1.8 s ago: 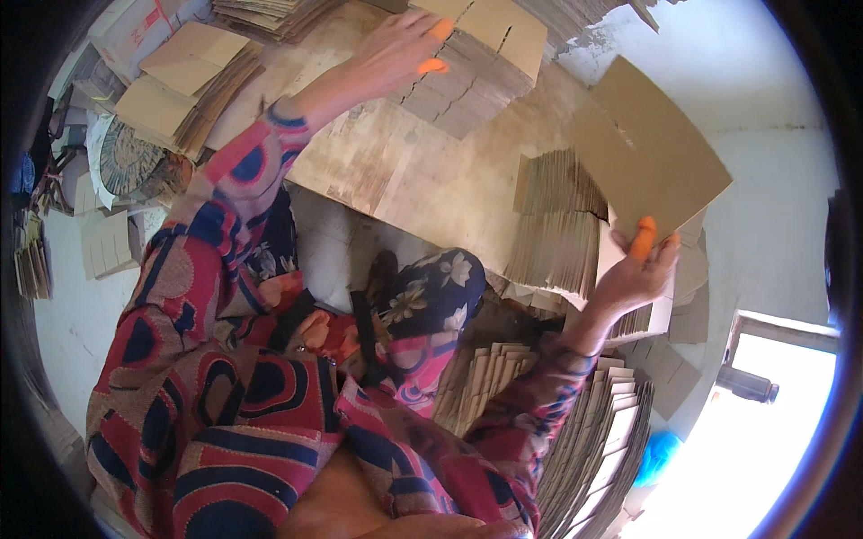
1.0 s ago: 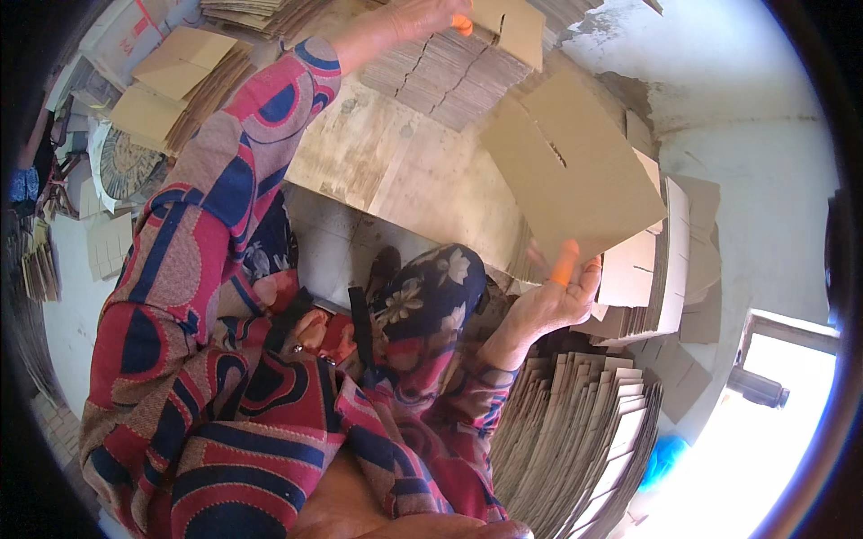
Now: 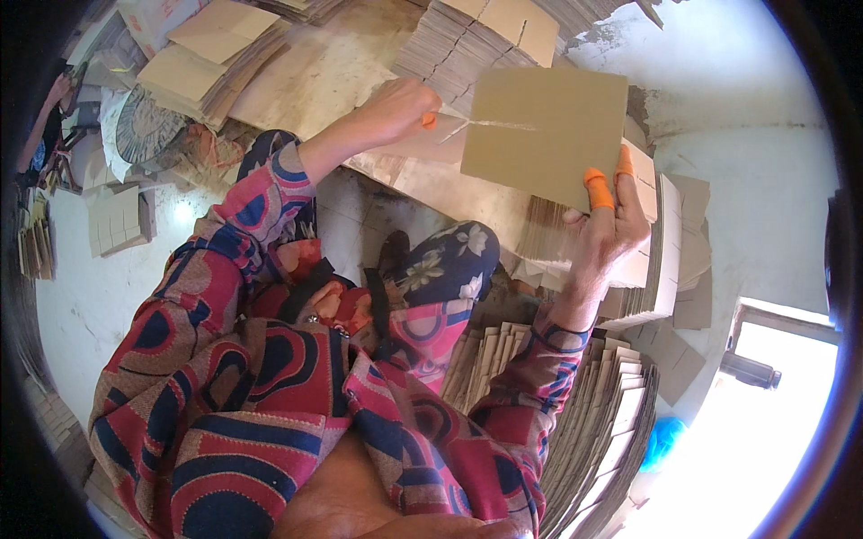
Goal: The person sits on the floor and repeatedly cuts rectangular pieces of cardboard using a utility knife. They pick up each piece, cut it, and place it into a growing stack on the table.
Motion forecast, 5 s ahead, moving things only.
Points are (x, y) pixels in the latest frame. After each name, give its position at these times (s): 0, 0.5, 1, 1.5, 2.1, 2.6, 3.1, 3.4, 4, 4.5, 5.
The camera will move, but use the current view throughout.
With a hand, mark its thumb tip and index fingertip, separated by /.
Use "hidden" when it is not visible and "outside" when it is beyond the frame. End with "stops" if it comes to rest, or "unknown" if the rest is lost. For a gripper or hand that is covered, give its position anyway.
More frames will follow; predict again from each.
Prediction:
single-slot cardboard piece: (545, 132) (518, 122) (474, 118) (450, 138) (448, 149) (445, 169) (442, 169) (440, 163) (447, 173) (454, 129) (432, 172)
long two-slot cardboard piece: (418, 139) (412, 141) (410, 145) (424, 138) (410, 130) (401, 133) (391, 133) (393, 133) (398, 135) (408, 141) (400, 155)
single-slot cardboard piece: hidden hidden (627, 240) (627, 240) (656, 149) (499, 82) (466, 74) (466, 69) (423, 99) (408, 132) (391, 154)
left hand: (421, 116)/(420, 117) (428, 121)/(419, 118) (421, 115)/(420, 113) (430, 123)/(425, 109) (398, 108)/(393, 76) (386, 115)/(383, 112) (383, 108)/(382, 107) (387, 109)/(384, 108) (399, 118)/(392, 114) (400, 126)/(390, 119) (407, 113)/(423, 85)
right hand: (596, 178)/(621, 149) (569, 148)/(588, 121) (507, 133)/(509, 118) (553, 147)/(601, 137) (668, 184)/(670, 180) (595, 119)/(603, 91) (565, 102)/(572, 74) (567, 101)/(575, 70) (475, 128)/(483, 97) (447, 140)/(500, 109) (461, 156)/(459, 139)

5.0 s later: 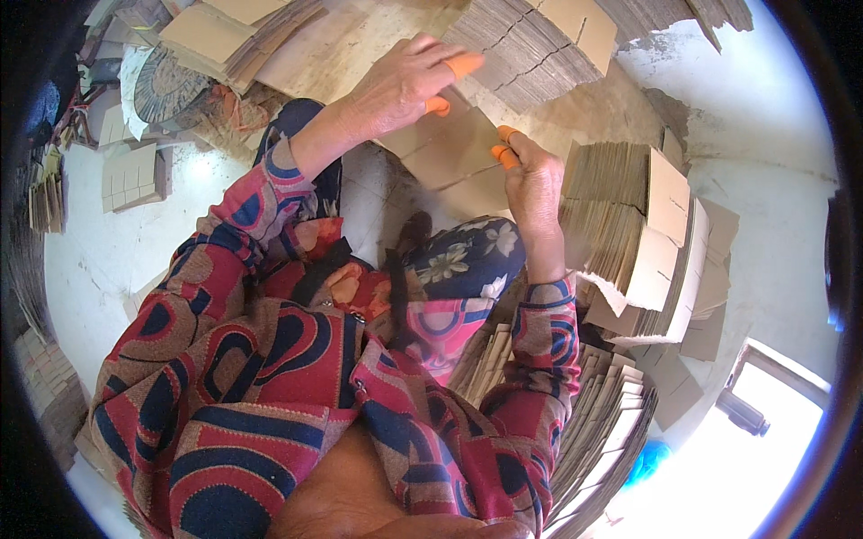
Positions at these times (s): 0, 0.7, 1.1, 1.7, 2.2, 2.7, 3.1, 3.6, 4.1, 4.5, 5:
single-slot cardboard piece: (475, 168) (511, 140) outside outside outside stops
long two-slot cardboard piece: (442, 146) (464, 139) outside (245, 14) (234, 6) stops
single-slot cardboard piece: (434, 146) (437, 143) (272, 2) (213, 32) (212, 23) stops
single-slot cardboard piece: hidden hidden hidden (666, 198) (666, 198) (667, 201) (716, 213) (675, 171) (701, 192) (640, 159) (601, 142)
long two-slot cardboard piece: hidden hidden (560, 12) (560, 12) (560, 12) (560, 12) (560, 12) (552, 14) outside (462, 126) (455, 133)
left hand: (453, 98)/(475, 71) (429, 109)/(459, 97) (265, 28)/outside (263, 52)/(267, 27) (290, 48)/(284, 31) (390, 94)/(378, 84) (522, 40)/(523, 10) (526, 16)/(534, 14) (569, 31)/(580, 23) (472, 111)/(472, 104) (479, 126)/(483, 114)
right hand: (503, 152)/(504, 133) (528, 162)/(547, 143) (480, 235)/(491, 228) (497, 235)/(506, 228) (651, 241)/(675, 248) (644, 212)/(644, 213) (699, 244)/(715, 235) (675, 229)/(691, 228) (687, 257)/(702, 257) (677, 224)/(712, 209) (655, 187)/(679, 161)

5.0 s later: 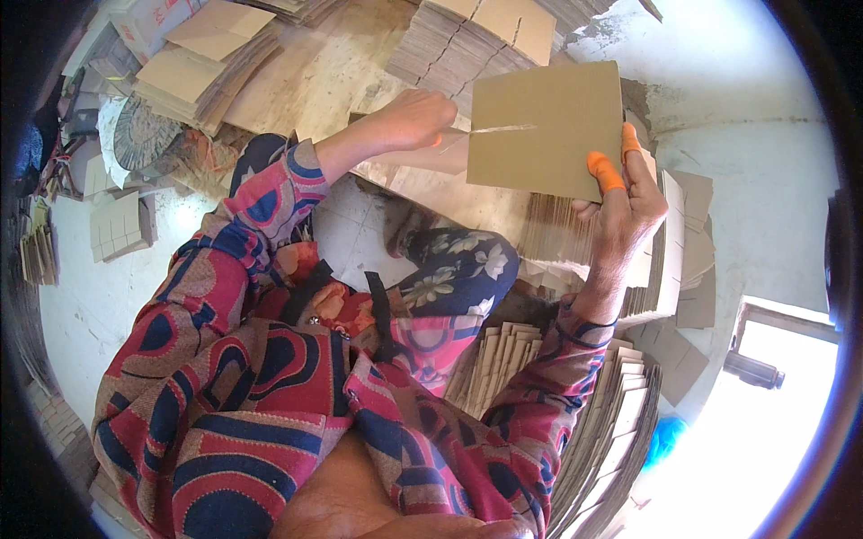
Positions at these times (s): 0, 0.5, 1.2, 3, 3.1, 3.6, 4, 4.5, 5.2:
single-slot cardboard piece: (545, 129) (503, 129) (457, 164) (452, 183) (451, 183) (447, 184) (464, 127) (448, 170) (455, 179)
long two-slot cardboard piece: (411, 148) (407, 150) (423, 162) (401, 148) (400, 148) (393, 149) (411, 151) (418, 156) (422, 163)
single-slot cardboard piece: hidden (631, 175) (631, 175) (508, 105) (504, 103) (482, 104) (419, 140) (414, 156) (404, 164)
left hand: (432, 137)/(435, 126) (434, 140)/(432, 129) (437, 142)/(441, 134) (388, 123)/(395, 120) (387, 124)/(396, 121) (384, 124)/(395, 120) (400, 129)/(401, 123) (408, 132)/(447, 103) (381, 162)/(377, 150)
right hand: (600, 158)/(621, 129) (543, 146)/(562, 112) (463, 174)/(479, 141) (565, 117)/(598, 76) (559, 115)/(592, 74) (529, 109)/(553, 67) (424, 181)/(438, 140) (447, 158)/(462, 117) (518, 150)/(530, 134)

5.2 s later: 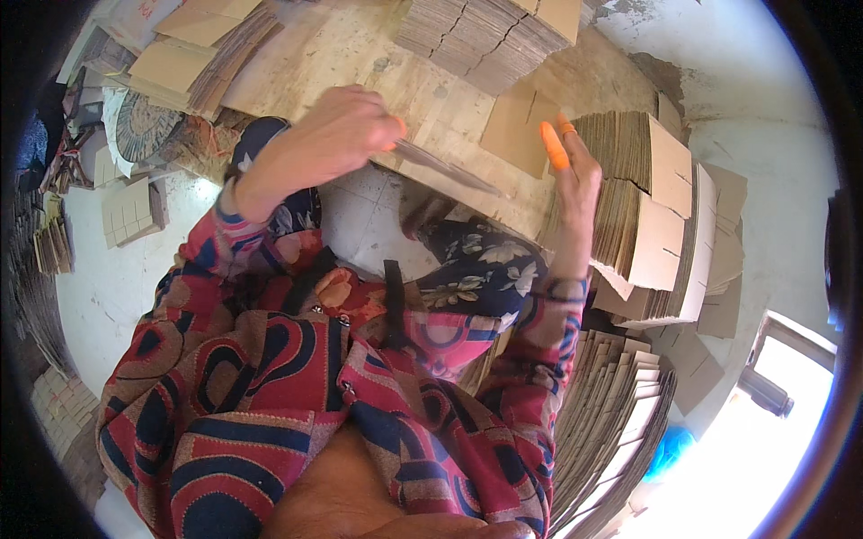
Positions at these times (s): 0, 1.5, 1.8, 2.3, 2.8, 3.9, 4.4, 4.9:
single-slot cardboard piece: (465, 175) (317, 61) (258, 37) (194, 9) (208, 21) stops
long two-slot cardboard piece: (425, 158) (274, 84) (207, 82) (158, 39) (184, 51) stops
single-slot cardboard piece: (411, 152) (252, 99) (188, 102) (125, 73) (162, 76) stops
single-slot cardboard piece: (519, 128) (481, 176) (464, 186) (485, 186) (566, 185) (623, 185) (595, 241) (589, 272)
long two-slot cardboard piece: hidden hidden outside outside outside outside (489, 18) (477, 49)
left hand: (387, 148)/(383, 136) (233, 123)/(220, 105) (210, 101)/(192, 91) (183, 37)/(182, 24) (336, 8)/(321, 2) outside (478, 75)/(492, 55) (478, 124)/(478, 109)
right hand: (545, 136)/(559, 118) (456, 210)/(490, 181) (479, 233)/(485, 191) (521, 214)/(542, 205) (575, 239)/(582, 237) (583, 238)/(596, 232) (567, 267)/(594, 259) (560, 253)/(589, 245)

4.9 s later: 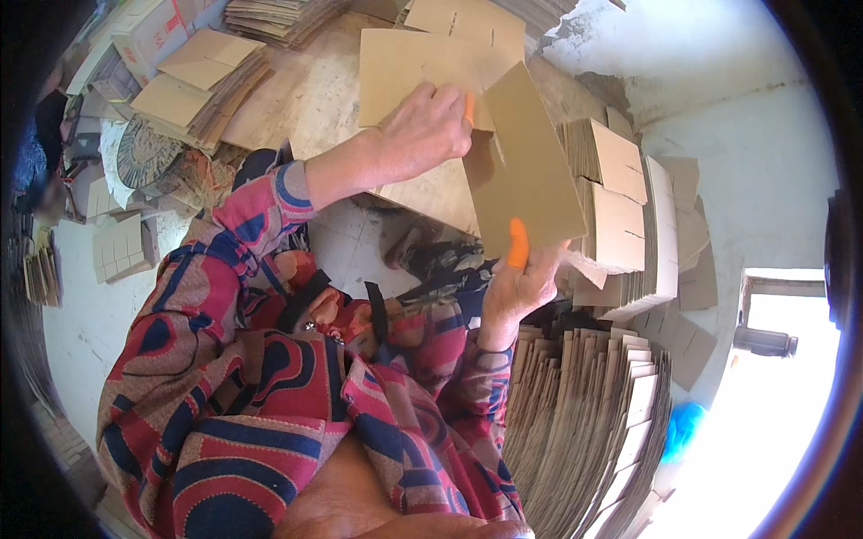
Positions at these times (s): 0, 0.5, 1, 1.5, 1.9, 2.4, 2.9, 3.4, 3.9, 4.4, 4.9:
single-slot cardboard piece: (520, 164) (475, 169) (458, 155) (459, 153) (458, 156) (451, 156) (448, 157) (437, 153) (432, 181) (433, 128) (428, 149)
long two-slot cardboard piece: (434, 78) (432, 159) (421, 153) (422, 149) (420, 149) (413, 149) (412, 149) (400, 151) (386, 155) (389, 154) (405, 141)
single-slot cardboard piece: hidden (619, 229) (619, 229) (619, 229) (613, 229) (610, 228) (615, 226) (552, 128) (457, 108) (391, 148) (394, 141)
left hand: (440, 136)/(439, 124) (438, 176)/(443, 170) (419, 138)/(420, 124) (419, 136)/(405, 124) (414, 134)/(400, 122) (400, 134)/(388, 116) (394, 136)/(387, 110) (397, 138)/(397, 123) (399, 135)/(398, 128) (394, 135)/(400, 128) (395, 129)/(422, 94)
right hand: (522, 230)/(546, 219) (488, 190)/(512, 148) (467, 136)/(474, 118) (580, 236)/(610, 244) (583, 237)/(594, 250) (574, 234)/(605, 230) (586, 233)/(605, 245) (588, 160)/(645, 115) (505, 115)/(537, 62) (413, 179)/(425, 113) (422, 154)/(450, 129)

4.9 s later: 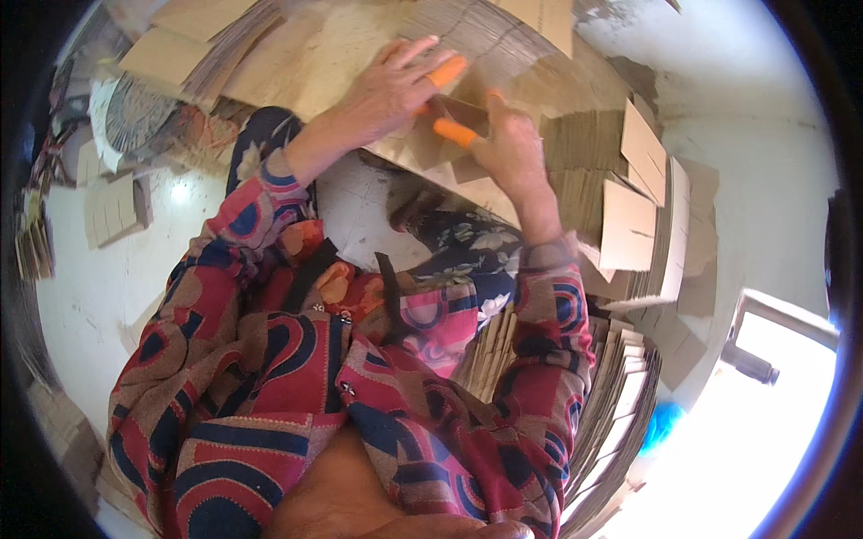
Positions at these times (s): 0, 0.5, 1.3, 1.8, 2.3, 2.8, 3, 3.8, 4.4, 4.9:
single-slot cardboard piece: (475, 135) (474, 155) (220, 10) (197, 13) stops
long two-slot cardboard piece: (445, 119) (432, 143) (191, 37) (176, 40) stops
single-slot cardboard piece: (434, 119) (412, 136) (152, 69) stops
single-slot cardboard piece: (628, 226) (628, 226) (656, 206) (584, 143) (597, 156) (600, 173) (615, 172) (576, 152) (563, 123) (546, 107)
long two-slot cardboard piece: (539, 16) (539, 16) (539, 16) (539, 16) outside outside outside (432, 136) (425, 132) (421, 128)
left hand: (425, 94)/(464, 61) (400, 122)/(406, 112) (209, 52)/(208, 42) (488, 16)/outside outside outside outside (435, 113)/(431, 110) (434, 107)/(429, 106) (436, 105)/(434, 101)
right hand: (454, 127)/(488, 102) (526, 172)/(561, 143) (668, 246)/(684, 241) (623, 197)/(628, 197) (626, 214)/(626, 214) (624, 231)/(629, 230) (633, 243)/(652, 246) (629, 176)/(656, 159) (625, 128)/(646, 110) (608, 93)/(620, 79)

